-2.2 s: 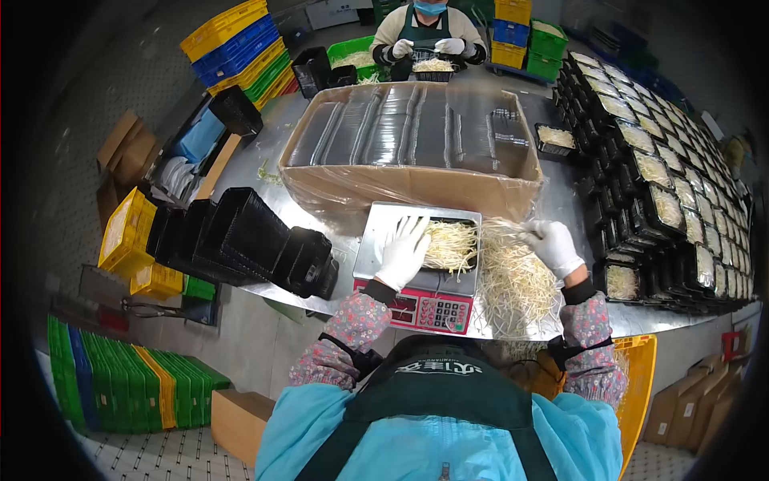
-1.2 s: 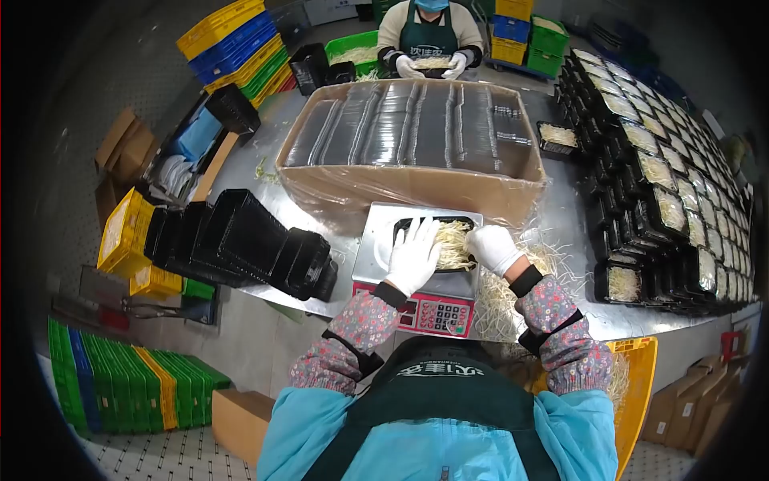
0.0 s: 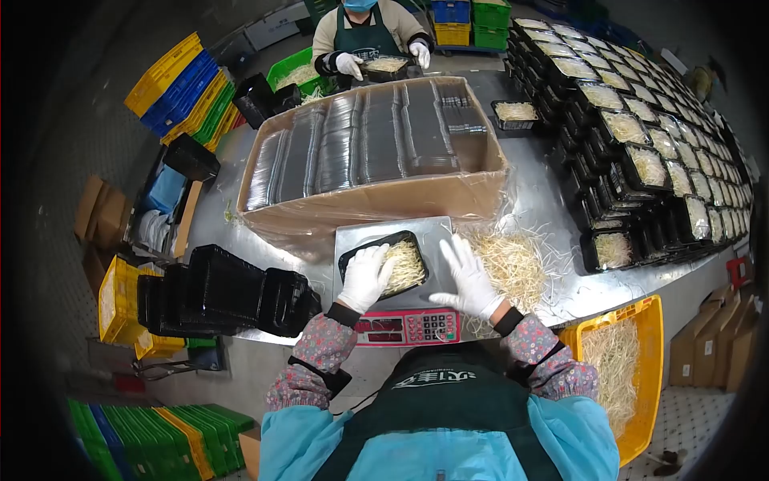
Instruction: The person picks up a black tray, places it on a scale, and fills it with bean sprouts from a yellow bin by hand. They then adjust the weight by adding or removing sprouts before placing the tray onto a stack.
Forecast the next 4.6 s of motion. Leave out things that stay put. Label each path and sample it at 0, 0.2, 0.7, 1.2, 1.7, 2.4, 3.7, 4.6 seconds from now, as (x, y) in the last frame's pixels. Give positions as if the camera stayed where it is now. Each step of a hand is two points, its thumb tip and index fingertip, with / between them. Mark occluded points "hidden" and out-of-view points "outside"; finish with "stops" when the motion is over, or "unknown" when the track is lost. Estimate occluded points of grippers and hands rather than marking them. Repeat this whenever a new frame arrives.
left hand: (395, 264)/(389, 247) (402, 267)/(399, 247) (298, 280)/(295, 269) (337, 272)/(332, 256) (401, 263)/(401, 249) (296, 314)/(296, 301) (296, 317)/(287, 301) (283, 320)/(274, 302)
right hand: (431, 294)/(442, 246) (449, 271)/(452, 239) (467, 217)/(468, 195) (407, 246)/(403, 239) (401, 260)/(399, 241) (447, 159)/(447, 155) (510, 252)/(516, 238) (397, 257)/(395, 244)

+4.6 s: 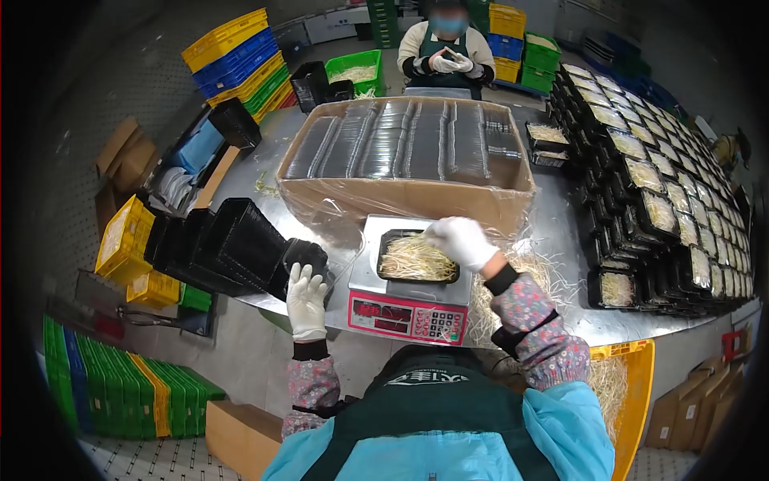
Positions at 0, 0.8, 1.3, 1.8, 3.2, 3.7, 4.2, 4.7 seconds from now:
black plastic tray of bean sprouts: (418, 257) (418, 257) (418, 257) (419, 258) (620, 285) (626, 279) stops
black plastic tray: hidden hidden hidden hidden hidden (326, 269) (309, 266) (563, 260)
clear plastic lid: hidden hidden (417, 252) (418, 257) (620, 285) (626, 279) stops
left hand: (302, 280)/(296, 263) (308, 252)/(312, 240) (384, 265)/(365, 233) (387, 238)/(389, 232) (455, 259)/(453, 240) (305, 266)/(278, 255) (292, 263)/(284, 270) (541, 278)/(549, 276)
right hand: (427, 243)/(426, 232) (423, 324)/(411, 295) (464, 256)/(477, 216) (449, 237)/(451, 242) (626, 297)/(626, 300) (621, 305)/(619, 307) (557, 285)/(558, 278) (534, 384)/(537, 375)

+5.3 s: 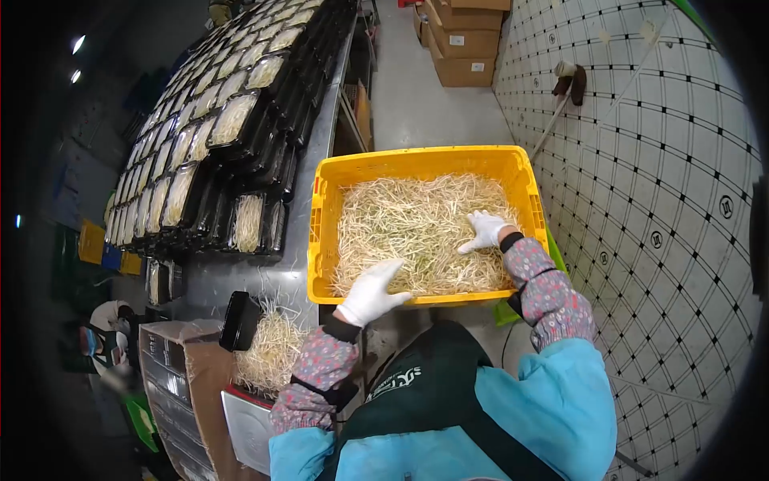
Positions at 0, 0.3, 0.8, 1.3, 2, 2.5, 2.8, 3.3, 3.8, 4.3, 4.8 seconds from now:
left hand: (408, 295)/(402, 260) (426, 277)/(416, 244) (444, 265)/(447, 214) (464, 260)/(455, 246) (381, 260)/(380, 235) (382, 209)/(366, 190) (384, 269)/(368, 227) (364, 272)/(360, 253) (378, 253)/(376, 201) (370, 250)/(367, 237) (325, 231)/(316, 207)
right hand: (461, 254)/(471, 217) (459, 263)/(466, 235) (461, 263)/(470, 241) (476, 265)/(465, 241) (409, 264)/(405, 225) (385, 199)/(390, 173) (417, 265)/(403, 212) (431, 213)/(429, 197) (414, 255)/(395, 200) (441, 206)/(440, 200) (390, 218)/(396, 190)

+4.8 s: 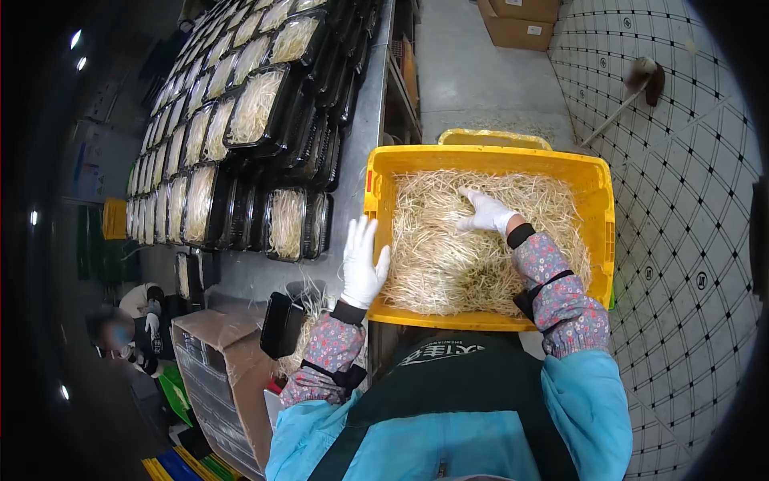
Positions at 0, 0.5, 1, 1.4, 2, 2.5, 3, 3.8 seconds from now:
black plastic tray: (282, 326) (282, 326) (282, 326) (289, 315) (271, 368) (283, 435) (285, 454) (279, 445)
handful of bean sprouts: hidden (406, 265) (432, 241) (439, 247) (371, 291) (279, 457) (284, 466) (275, 450)
left hand: (384, 248)/(374, 221) (359, 284)/(360, 268) (260, 345)/(242, 347) (278, 338)/(276, 338) (264, 373)/(238, 373) (281, 443)/(269, 433) (286, 451)/(268, 447) (283, 443)/(269, 442)
right hand: (458, 226)/(463, 188) (430, 293)/(423, 225) (450, 260)/(445, 211) (453, 260)/(447, 215) (406, 276)/(369, 231) (291, 436)/(270, 435) (300, 458)/(279, 446) (261, 412)/(257, 406)

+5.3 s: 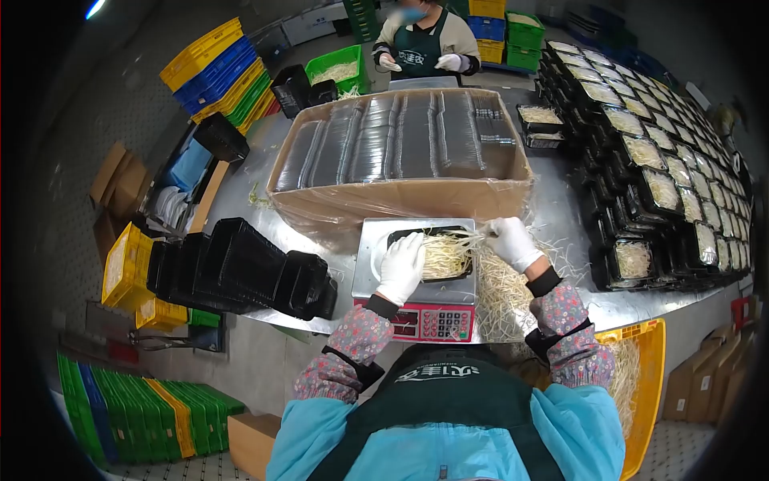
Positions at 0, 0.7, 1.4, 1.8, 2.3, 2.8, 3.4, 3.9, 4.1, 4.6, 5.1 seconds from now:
black plastic tray: (430, 254) (433, 254) (391, 247) (413, 240) (414, 245) (414, 245) (414, 245) (409, 248) (409, 248) (409, 248) (488, 281)
clear plastic lid: hidden hidden hidden hidden hidden (492, 201) (407, 243) (411, 247) (411, 248) (410, 248) (486, 281)
handful of bean sprouts: (440, 255) (445, 258) (404, 248) (420, 246) (414, 245) (414, 245) (414, 245) (410, 249) (410, 249) (410, 249) (488, 281)
left hand: (423, 251)/(421, 237) (443, 250)/(443, 239) (401, 247)/(400, 231) (427, 247)/(427, 227) (393, 227)/(386, 210) (321, 245)/(331, 234) (373, 247)/(364, 226) (377, 241)/(379, 236) (377, 240)/(379, 235) (376, 263)/(378, 260) (447, 280)/(447, 270)
right hand: (486, 237)/(485, 235) (466, 251)/(473, 252) (482, 243)/(488, 219) (422, 252)/(428, 223) (470, 170)/(471, 162) (485, 171)/(488, 168) (442, 228)/(434, 204) (432, 214)/(436, 218) (431, 217)/(441, 222) (445, 234)/(455, 243) (522, 278)/(524, 267)

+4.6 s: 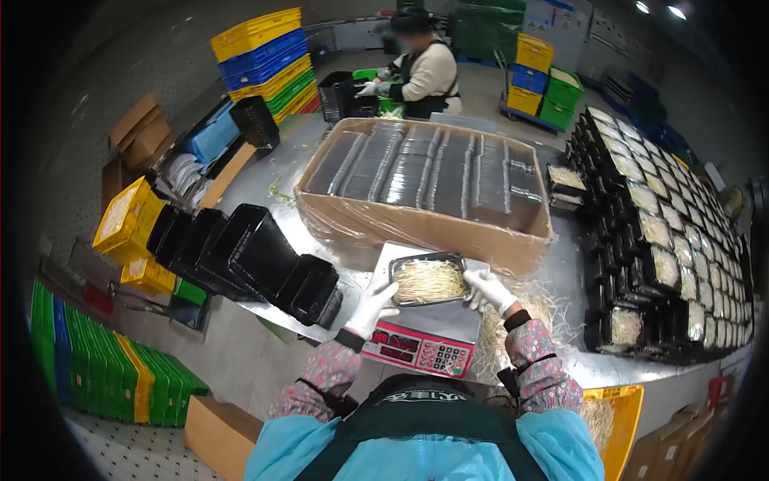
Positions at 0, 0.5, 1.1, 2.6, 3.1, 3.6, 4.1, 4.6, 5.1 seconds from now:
black plastic tray: (429, 279) (498, 324) (636, 328) (641, 324) stops
black plastic tray: (309, 286) (309, 286) hidden (573, 331) (564, 325) stops
clear plastic lid: (429, 279) (495, 324) (637, 328) stops
handful of bean sprouts: (429, 280) (498, 324) (636, 327) (641, 324) stops
handful of bean sprouts: hidden hidden hidden hidden hidden outside (610, 476) hidden hidden
left hand: (394, 286)/(394, 284) (460, 316)/(463, 307) (475, 293)/(472, 273) (552, 335)/(557, 337) (545, 477)/(571, 471) outside (607, 467)/(623, 467) (571, 433)/(577, 439) (565, 443)/(578, 444)
right hand: (464, 273)/(470, 283) (527, 327)/(530, 317) (640, 339)/(645, 347) outside outside outside outside (560, 478)/(572, 467) (558, 469)/(579, 457)

